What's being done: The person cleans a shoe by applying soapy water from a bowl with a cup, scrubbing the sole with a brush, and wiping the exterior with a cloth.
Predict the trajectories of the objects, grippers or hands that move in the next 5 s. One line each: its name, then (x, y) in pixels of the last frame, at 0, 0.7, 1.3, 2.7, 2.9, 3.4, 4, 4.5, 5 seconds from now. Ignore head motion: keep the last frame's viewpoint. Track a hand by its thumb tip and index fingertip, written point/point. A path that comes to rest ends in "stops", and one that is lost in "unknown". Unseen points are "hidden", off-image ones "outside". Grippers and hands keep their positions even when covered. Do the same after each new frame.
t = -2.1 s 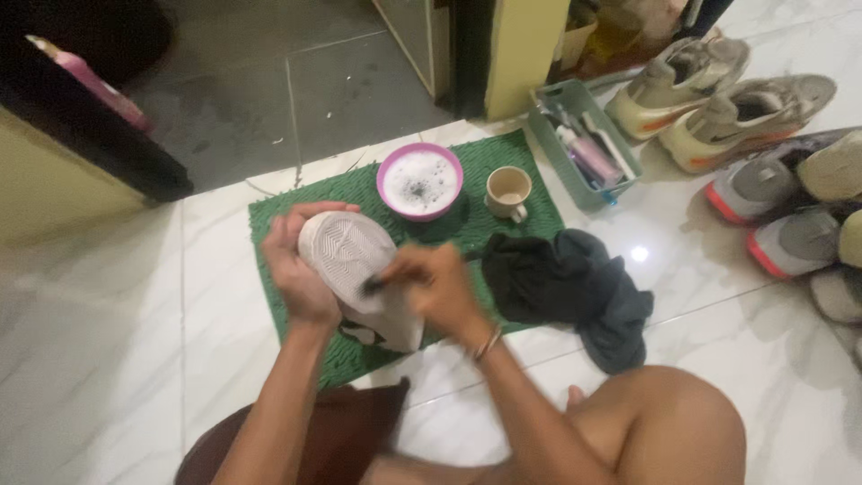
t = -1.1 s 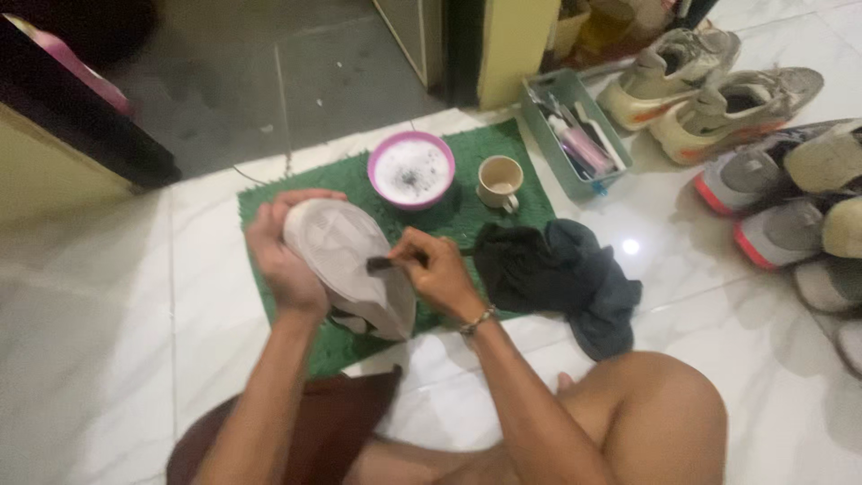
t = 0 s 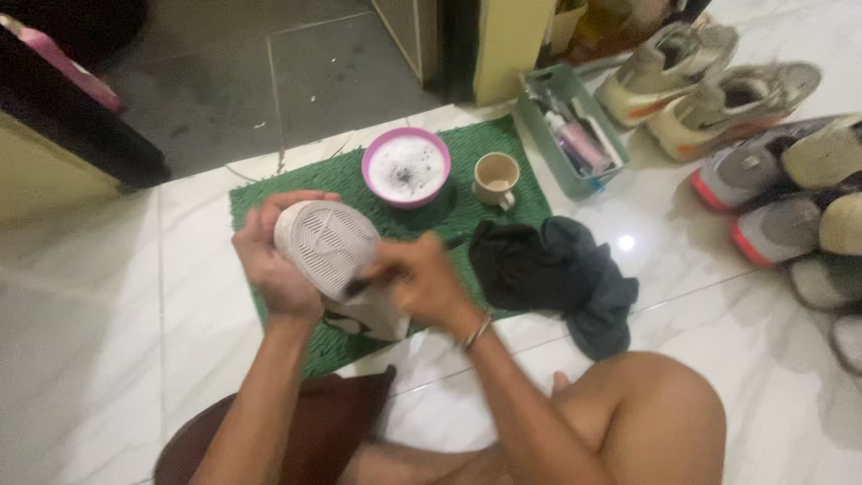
black and white sneaker: (339, 264) (349, 258) (354, 254) (352, 228) (346, 232) (345, 222) (325, 230) (318, 231) (317, 234)
black toothbrush: (380, 276) (407, 283) (390, 297) (387, 266) (376, 281) (374, 283) (393, 311) (438, 306) (451, 269)
left hand: (243, 213)/(314, 199) (283, 209)/(335, 208) (294, 214)/(345, 207) (271, 171)/(328, 175) (263, 165)/(325, 170) (257, 140)/(318, 145) (208, 148)/(285, 152) (197, 154)/(275, 157) (189, 152)/(270, 156)
right hand: (400, 273)/(384, 274) (401, 272)/(402, 258) (389, 286)/(382, 290) (384, 278)/(380, 269) (375, 280)/(370, 280) (372, 291)/(366, 288) (388, 308)/(383, 290) (440, 284)/(437, 280) (442, 282)/(449, 251)

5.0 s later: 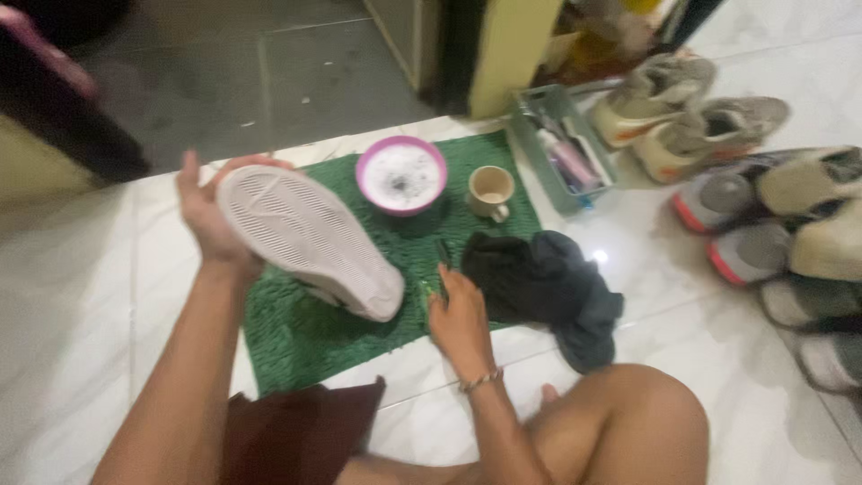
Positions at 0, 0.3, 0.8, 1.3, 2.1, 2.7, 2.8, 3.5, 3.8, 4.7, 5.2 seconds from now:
black and white sneaker: (310, 242) (305, 251) (299, 265) (303, 304) (247, 276) (245, 291) (242, 297) (221, 299) (212, 300) (164, 304) (46, 309)
dark gray and blue cloth: (579, 296) (572, 290) (649, 255) (255, 256) (257, 258) (299, 281) (282, 285) (377, 334) (316, 336) (237, 372) (231, 340)
left hand: (177, 155)/(263, 161) (169, 170)/(260, 172) (184, 171)/(270, 183) (168, 210)/(236, 187) (194, 228)/(248, 220) (147, 264)/(230, 235) (148, 266)/(232, 241) (68, 274)/(154, 243) (76, 279)/(162, 246) (109, 342)/(138, 271) outside
right hand: (434, 292)/(441, 260) (572, 241)/(592, 225) (669, 187)/(677, 213) (241, 282)/(235, 225) (274, 248)/(236, 211) (318, 279)/(314, 273) (304, 301)/(288, 283) (394, 272)/(397, 283) (335, 264)/(335, 261) (289, 344)/(306, 302) (275, 312)/(276, 257)

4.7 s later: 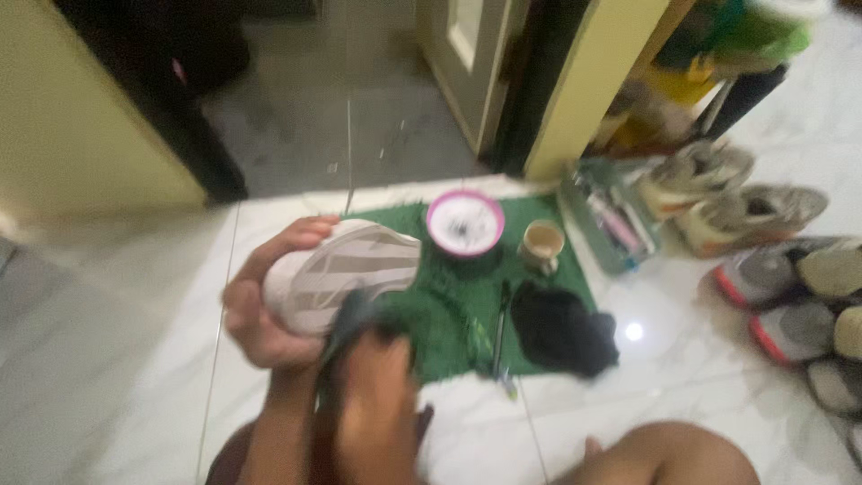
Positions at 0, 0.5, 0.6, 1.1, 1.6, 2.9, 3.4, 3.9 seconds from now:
black and white sneaker: (339, 276) (327, 256) (322, 260) (305, 281) (244, 311) (371, 341) (377, 348) (379, 359)
dark gray and blue cloth: (345, 350) (381, 307) (388, 282) (369, 335) (481, 292) (440, 292) (483, 314) (509, 345)
left hand: (312, 294)/(318, 250) (171, 310)/(297, 233) (142, 320)/(292, 245) (99, 341)/(258, 267) outside/(54, 327) (311, 343)/(395, 345) (286, 370)/(412, 353) (276, 433)/(410, 376)
right hand: (382, 337)/(401, 304) (400, 300)/(407, 257) (402, 295)/(398, 251) (399, 295)/(398, 234) (519, 238)/(509, 224) (440, 312)/(415, 304) (519, 249)/(502, 216) (578, 281)/(562, 257)

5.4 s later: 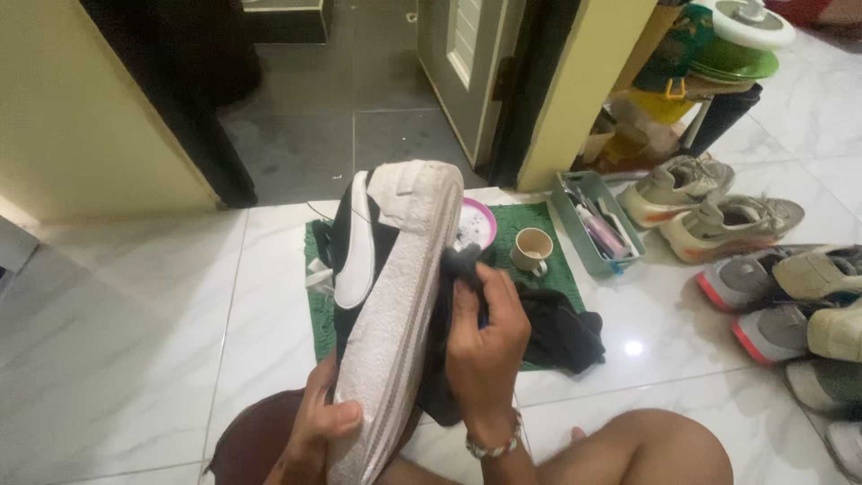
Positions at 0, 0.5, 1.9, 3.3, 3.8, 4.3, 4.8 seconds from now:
black and white sneaker: (388, 310) (384, 318) (322, 284) (353, 320) (351, 319) (329, 262) (297, 269)
dark gray and blue cloth: (446, 330) (443, 342) (395, 395) (489, 376) (489, 379) (397, 291) (413, 309)
left hand: (347, 406)/(359, 346) (357, 402)/(354, 350) (266, 324)/(351, 294) (278, 320)/(379, 280) (275, 324)/(378, 280) (301, 337)/(364, 315) (301, 345)/(303, 299)
right hand: (463, 278)/(460, 265) (459, 276)/(458, 262) (434, 406)/(409, 374) (548, 331)/(530, 303) (552, 331)/(534, 300) (417, 354)/(393, 337) (406, 320)/(398, 299)

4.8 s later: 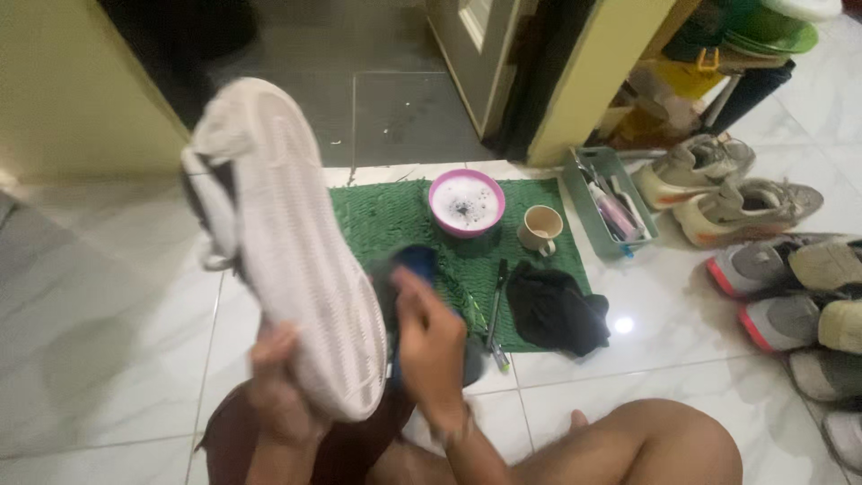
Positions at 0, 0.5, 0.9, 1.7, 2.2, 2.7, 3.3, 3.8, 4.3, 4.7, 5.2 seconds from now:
black and white sneaker: (285, 245) (315, 254) (329, 232) (338, 258) (386, 274) (422, 275) (420, 284) (403, 268) (398, 256) (398, 238) (406, 242)
black toothbrush: (496, 304) (494, 284) (516, 217) (476, 182) (485, 209) (469, 283) (473, 258) (472, 271) (480, 271) (462, 289) (447, 312)
dark gray and blue cloth: (412, 290) hidden hidden hidden (316, 310) stops
left hand: (289, 331)/(294, 276) (244, 298)/(330, 259) (279, 266)/(359, 229) (274, 230)/(339, 219) (337, 237)/(394, 231) (403, 250)/(438, 237) (384, 250)/(431, 244) (387, 247)/(415, 240) (389, 252)/(386, 250) (385, 253)/(394, 243) (384, 242)/(409, 233)
right hand: (405, 304)/(397, 280) (481, 293)/(503, 279) (515, 223)/(522, 206) (489, 199)/(484, 188) (487, 195)/(506, 214) (459, 248)/(476, 257) (461, 248)/(472, 266) (451, 268)/(466, 277) (450, 267)/(457, 275) (454, 252)/(467, 269) (450, 259)/(462, 269)

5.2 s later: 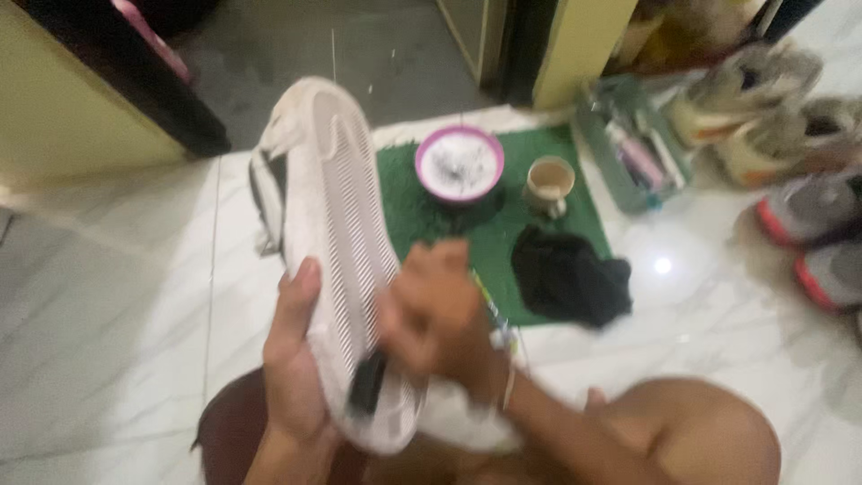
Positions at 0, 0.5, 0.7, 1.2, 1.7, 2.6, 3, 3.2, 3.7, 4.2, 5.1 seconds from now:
black and white sneaker: (339, 259) (324, 246) (322, 258) (376, 318) (372, 320) (378, 326) (367, 327) (369, 326) (363, 321) (348, 306) (342, 284)
black toothbrush: (380, 356) (391, 348) (368, 370) (438, 276) (388, 331) (416, 291) (374, 351) (412, 325) (419, 314) (410, 320) (371, 375)
left hand: (301, 267)/(349, 242) (317, 284)/(291, 245) (308, 269)/(322, 242) (318, 271)/(383, 256) (339, 274)/(392, 256) (327, 281)/(381, 266) (325, 282)/(378, 263) (324, 279)/(377, 262) (310, 278)/(365, 257) (291, 279)/(348, 255) (289, 270)/(346, 242)
right hand: (403, 270)/(419, 281) (391, 286)/(399, 287) (388, 301)/(399, 298) (424, 240)/(466, 266) (392, 290)/(414, 301) (411, 252)/(425, 270) (377, 310)/(393, 317) (400, 287)/(413, 300) (408, 274)/(418, 284) (402, 278)/(411, 294) (374, 334)/(383, 328)

